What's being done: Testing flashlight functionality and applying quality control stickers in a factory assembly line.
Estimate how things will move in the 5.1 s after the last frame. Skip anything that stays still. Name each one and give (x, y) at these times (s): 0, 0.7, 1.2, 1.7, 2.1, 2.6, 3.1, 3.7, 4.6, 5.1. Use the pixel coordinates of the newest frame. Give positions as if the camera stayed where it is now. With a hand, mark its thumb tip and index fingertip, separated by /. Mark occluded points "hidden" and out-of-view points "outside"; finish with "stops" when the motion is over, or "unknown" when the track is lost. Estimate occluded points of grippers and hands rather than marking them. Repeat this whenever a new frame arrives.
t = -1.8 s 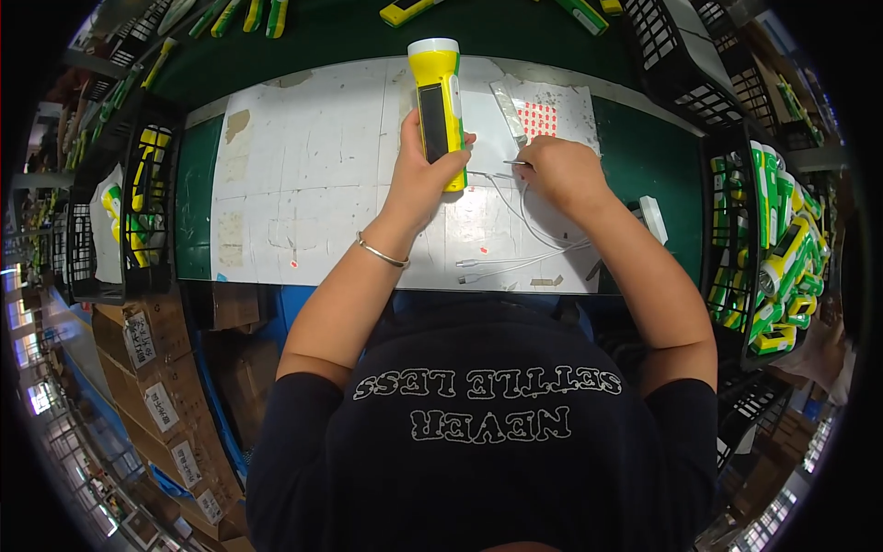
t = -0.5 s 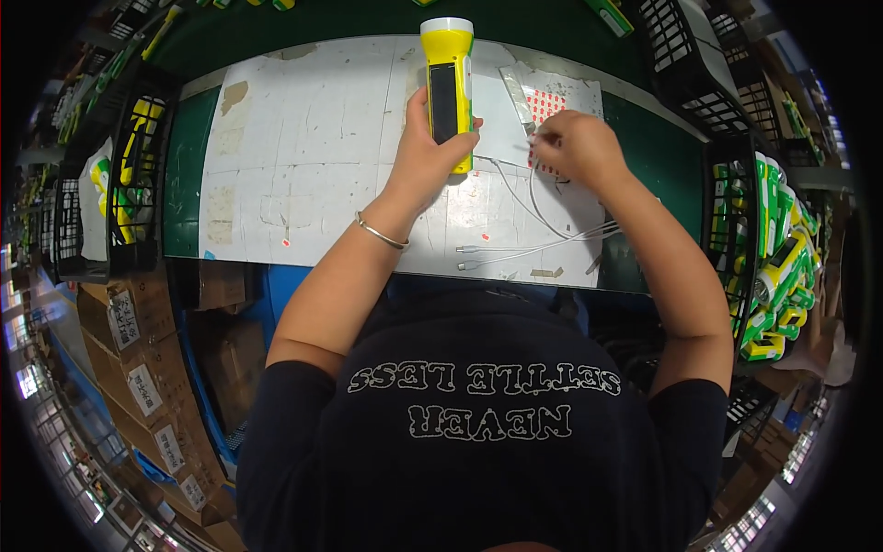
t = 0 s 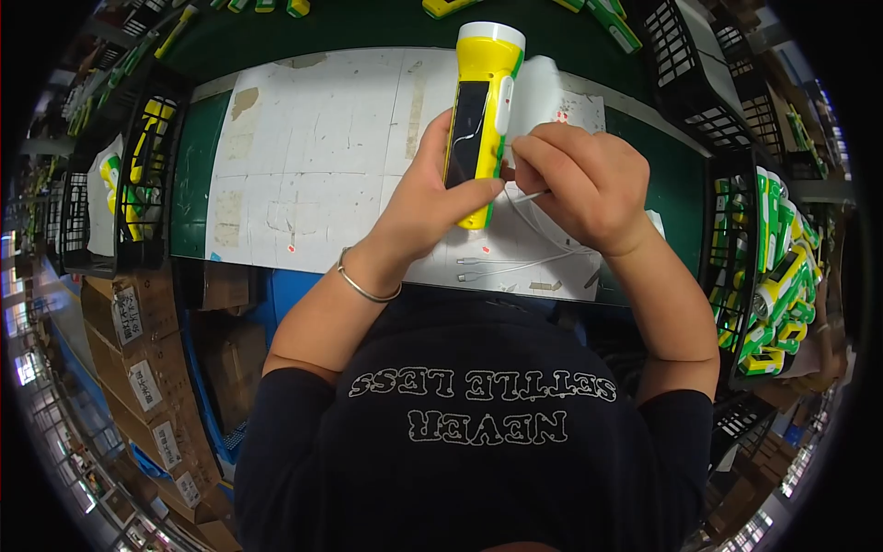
yellow and green flashlight: (481, 124) (488, 133) (305, 133) (98, 344) hidden hidden hidden hidden hidden hidden
yellow and green flashlight: (450, 4) (450, 4) (450, 4) (450, 4) (450, 4) (450, 4) outside (546, 137) (552, 181) (530, 191)
thin metal pin tool: (526, 197) (518, 240) (452, 225) (499, 152) (526, 111) hidden hidden (553, 237) (545, 213) (495, 331)
left hand: (496, 186)/(473, 116) (497, 220)/(480, 123) (349, 211)/(308, 122) (99, 331)/(98, 332) (123, 376)/(127, 385) (118, 362)/(110, 374) (133, 205)/(117, 189) (485, 93)/(527, 104) (528, 140)/(538, 150) (472, 105)/(515, 132)
right hand: (525, 163)/(529, 147) (513, 219)/(492, 176) (445, 205)/(399, 172) (494, 154)/(466, 122) (516, 109)/(503, 89) (487, 32)/(496, 8) (457, 34)/(467, 9) (566, 230)/(575, 181) (558, 226)/(558, 223) (500, 333)/(524, 328)

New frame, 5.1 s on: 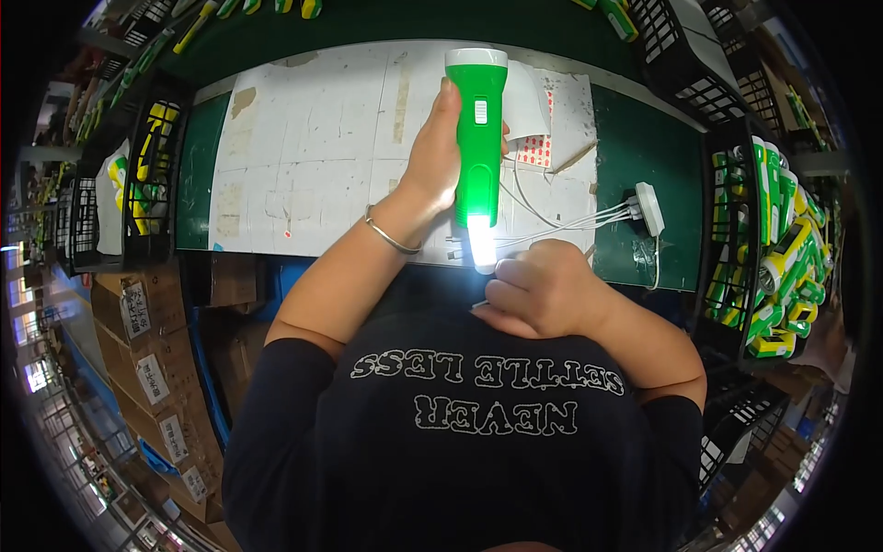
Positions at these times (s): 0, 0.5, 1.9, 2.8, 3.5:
yellow and green flashlight: (479, 141) (473, 171) (479, 233) (469, 178) (499, 167)
left hand: (445, 85)/(493, 110) (491, 144)/(489, 135) (511, 268)/(520, 222) (461, 130)/(494, 155) (512, 191)/(507, 137)
right hand: (488, 308)/(511, 301) (549, 156)/(578, 188) (536, 172)/(525, 179) (571, 139)/(552, 142) (552, 175)/(547, 120)

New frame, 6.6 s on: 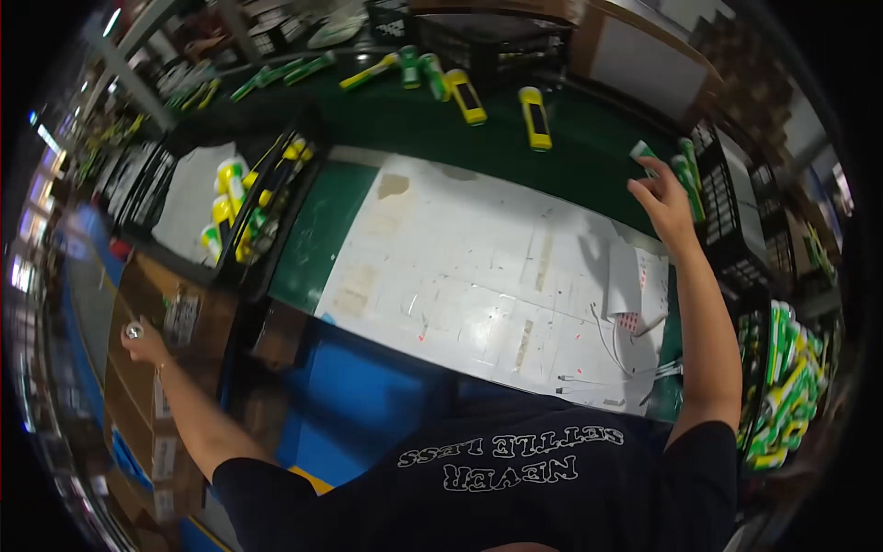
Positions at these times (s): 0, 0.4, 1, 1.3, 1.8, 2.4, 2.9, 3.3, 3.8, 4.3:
yellow and green flashlight: (134, 333) (162, 290) hidden hidden hidden hidden hidden hidden hidden hidden
yellow and green flashlight: (650, 163) (665, 179) (654, 175) (619, 268) (596, 309) (605, 311) (592, 303) (573, 325) (588, 339) (553, 317)
left hand: (133, 315)/(118, 326) (162, 284)/(145, 292) (560, 227)/(556, 203) (638, 245)/(644, 257) (635, 284)/(636, 297) (642, 290)/(641, 296) (616, 271)/(631, 296) (619, 323)/(613, 306) (551, 354)/(567, 326) (558, 357)/(576, 315)
right hand: (638, 190)/(642, 166) (666, 208)/(680, 191) (661, 205)/(662, 208) (617, 322)/(639, 309) (637, 354)/(644, 350) (642, 350)/(644, 345) (594, 408)/(617, 401) (645, 334)/(658, 349) (644, 366)/(648, 322) (611, 347)/(617, 325)

